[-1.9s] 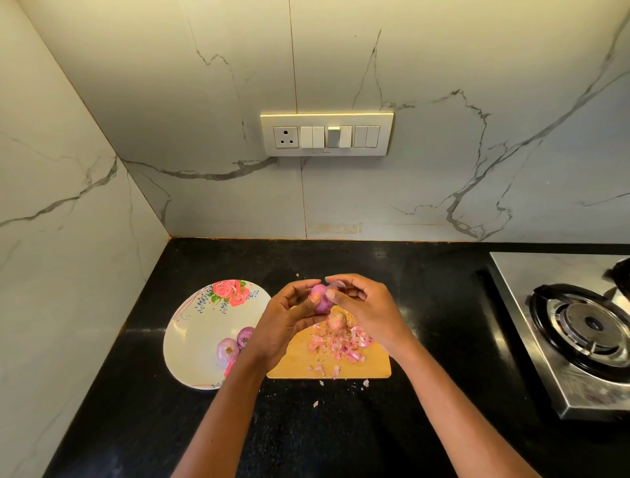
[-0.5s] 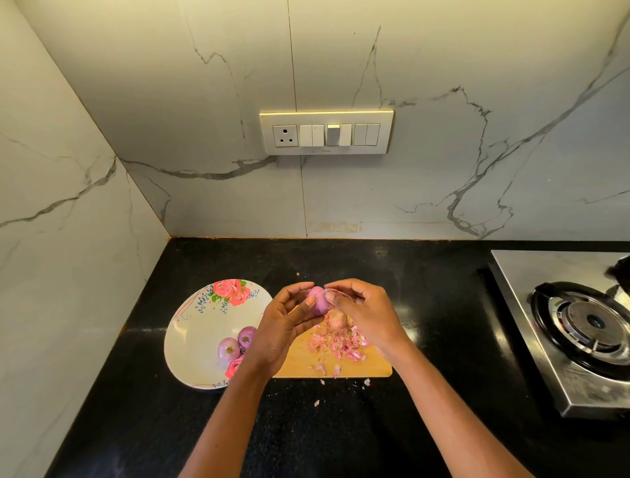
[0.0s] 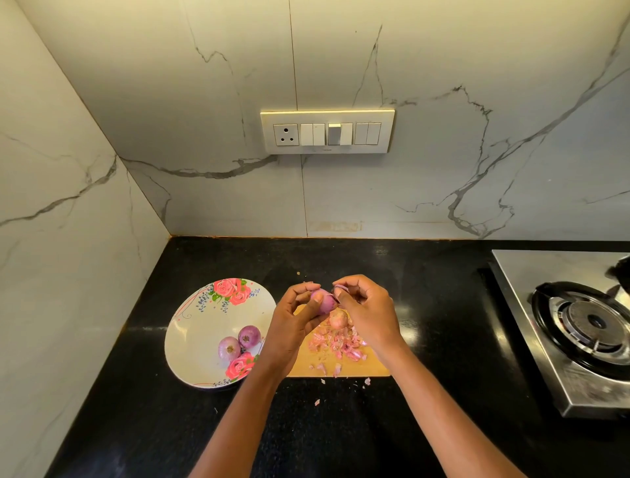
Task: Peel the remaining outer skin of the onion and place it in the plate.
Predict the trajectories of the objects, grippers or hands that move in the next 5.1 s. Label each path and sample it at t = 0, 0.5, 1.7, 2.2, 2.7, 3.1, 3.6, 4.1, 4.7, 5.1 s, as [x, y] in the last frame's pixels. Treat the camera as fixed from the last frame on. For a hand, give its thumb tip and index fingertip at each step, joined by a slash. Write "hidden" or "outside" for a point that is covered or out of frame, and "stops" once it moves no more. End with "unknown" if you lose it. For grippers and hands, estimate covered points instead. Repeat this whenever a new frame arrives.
left hand: [320, 297]/[319, 286] [307, 292]/[306, 284] [327, 307]/[315, 285] [334, 310]/[328, 288] [327, 302]/[315, 279] [328, 295]/[318, 283] [331, 309]/[329, 286] [325, 306]/[306, 282] [329, 315]/[316, 284] [332, 313]/[322, 284]
right hand: [338, 289]/[335, 285] [334, 300]/[327, 291] [340, 299]/[335, 299] [347, 294]/[335, 300] [333, 295]/[333, 293] [337, 292]/[334, 287] [347, 278]/[341, 279] [337, 304]/[337, 292] [327, 298]/[323, 288] [349, 279]/[344, 280]

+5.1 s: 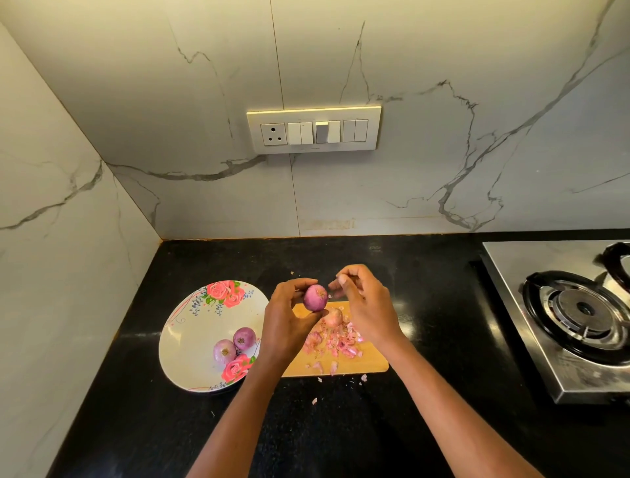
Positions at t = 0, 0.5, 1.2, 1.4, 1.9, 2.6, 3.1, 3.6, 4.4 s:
left hand: [326, 312]/[314, 282] [325, 313]/[316, 285] [329, 312]/[312, 285] [331, 314]/[317, 284] [328, 312]/[317, 288] [326, 311]/[313, 285] [326, 305]/[317, 283] [318, 295]/[317, 282] [309, 290]/[310, 278]
right hand: [341, 277]/[336, 278] [325, 293]/[322, 290] [323, 294]/[322, 286] [327, 295]/[324, 290] [327, 298]/[335, 285] [323, 296]/[322, 293] [330, 293]/[326, 288] [327, 296]/[326, 293] [324, 291]/[322, 280]

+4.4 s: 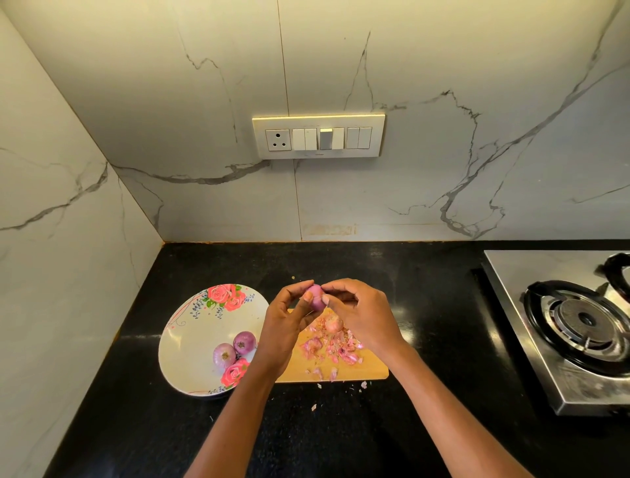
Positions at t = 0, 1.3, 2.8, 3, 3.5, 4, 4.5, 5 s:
small purple onion: [315, 298] [312, 298] [310, 303] [308, 308] [326, 302] [313, 310] [314, 310] [296, 321]
left hand: [311, 295]/[312, 283] [308, 293]/[311, 281] [302, 296]/[307, 287] [303, 301]/[305, 292] [302, 298]/[306, 300] [303, 305]/[307, 300] [310, 307]/[308, 297] [290, 313]/[287, 309]
right hand: [325, 297]/[324, 286] [322, 303]/[320, 290] [335, 291]/[329, 286] [333, 304]/[324, 292] [317, 320]/[323, 289] [319, 310]/[317, 300] [343, 293]/[338, 296] [292, 339]/[292, 306]

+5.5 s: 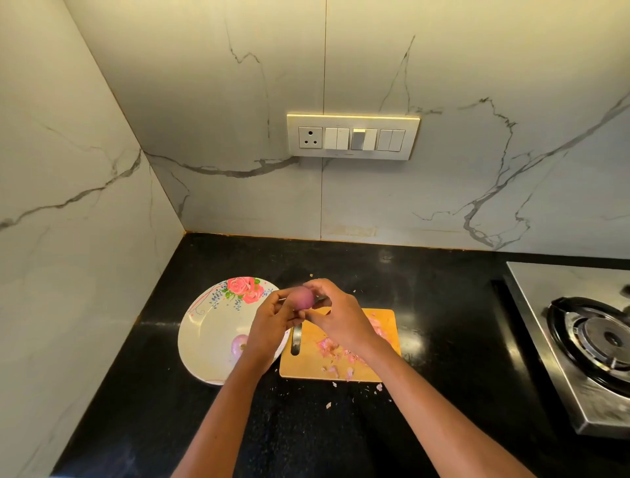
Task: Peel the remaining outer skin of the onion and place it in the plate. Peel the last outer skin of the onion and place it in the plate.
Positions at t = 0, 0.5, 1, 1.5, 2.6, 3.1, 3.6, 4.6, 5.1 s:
small purple onion: [302, 299] [246, 298] [255, 310] [262, 315] stops
small brown-skinned onion: [350, 323] [350, 323] [350, 323] [350, 323] [344, 319] [350, 303] stops
left hand: [294, 294]/[297, 290] [237, 300]/[238, 290] [219, 320]/[221, 311] [238, 314]/[240, 305] [342, 315]/[337, 308] [347, 296]/[353, 301] [337, 297]/[350, 301] [339, 294]/[351, 305] [349, 300]/[353, 299]
right hand: [300, 313]/[303, 285] [243, 311]/[241, 284] [257, 327]/[248, 300] [272, 305]/[268, 294] [342, 331]/[342, 305] [360, 308]/[362, 300] [357, 300]/[355, 298] [355, 304]/[353, 295] [360, 301]/[360, 303]

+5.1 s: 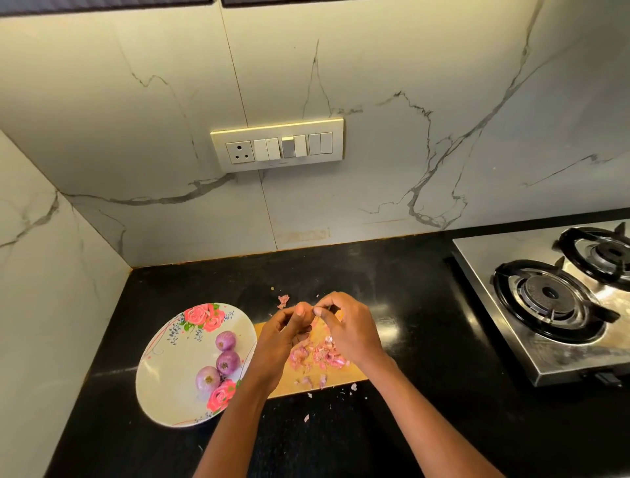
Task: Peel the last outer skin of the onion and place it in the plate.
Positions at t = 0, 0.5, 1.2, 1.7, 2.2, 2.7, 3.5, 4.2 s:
left hand: [304, 310]/[310, 307] [298, 308]/[298, 298] [305, 318]/[303, 297] [299, 312]/[296, 294] [303, 319]/[297, 301] [295, 315]/[291, 299] [296, 316]/[295, 302] [296, 313]/[299, 305]

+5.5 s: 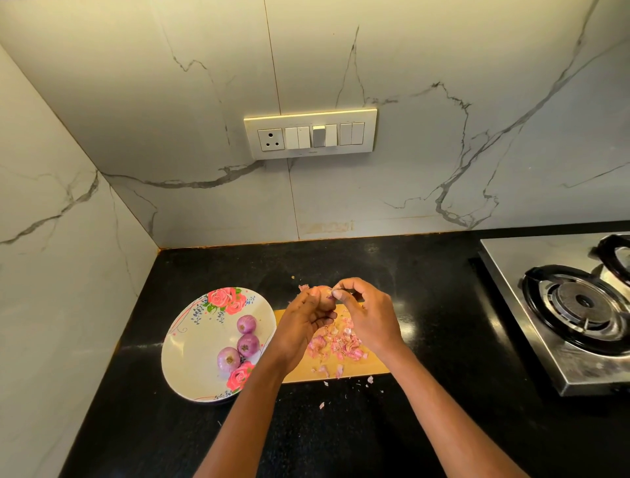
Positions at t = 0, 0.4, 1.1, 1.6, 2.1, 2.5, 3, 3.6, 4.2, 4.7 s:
left hand: [315, 292]/[333, 298] [308, 286]/[331, 299] [310, 293]/[331, 302] [306, 290]/[318, 289] [311, 288]/[321, 292] [310, 290]/[323, 296] [303, 292]/[319, 290] [305, 293]/[318, 290] [310, 291]/[320, 290] [311, 288]/[312, 290]
right hand: [337, 291]/[335, 289] [329, 298]/[329, 290] [340, 291]/[337, 285] [332, 295]/[328, 284] [327, 301]/[326, 294] [328, 298]/[327, 291] [341, 292]/[337, 281] [330, 301]/[329, 302] [341, 288]/[341, 281] [330, 301]/[333, 285]

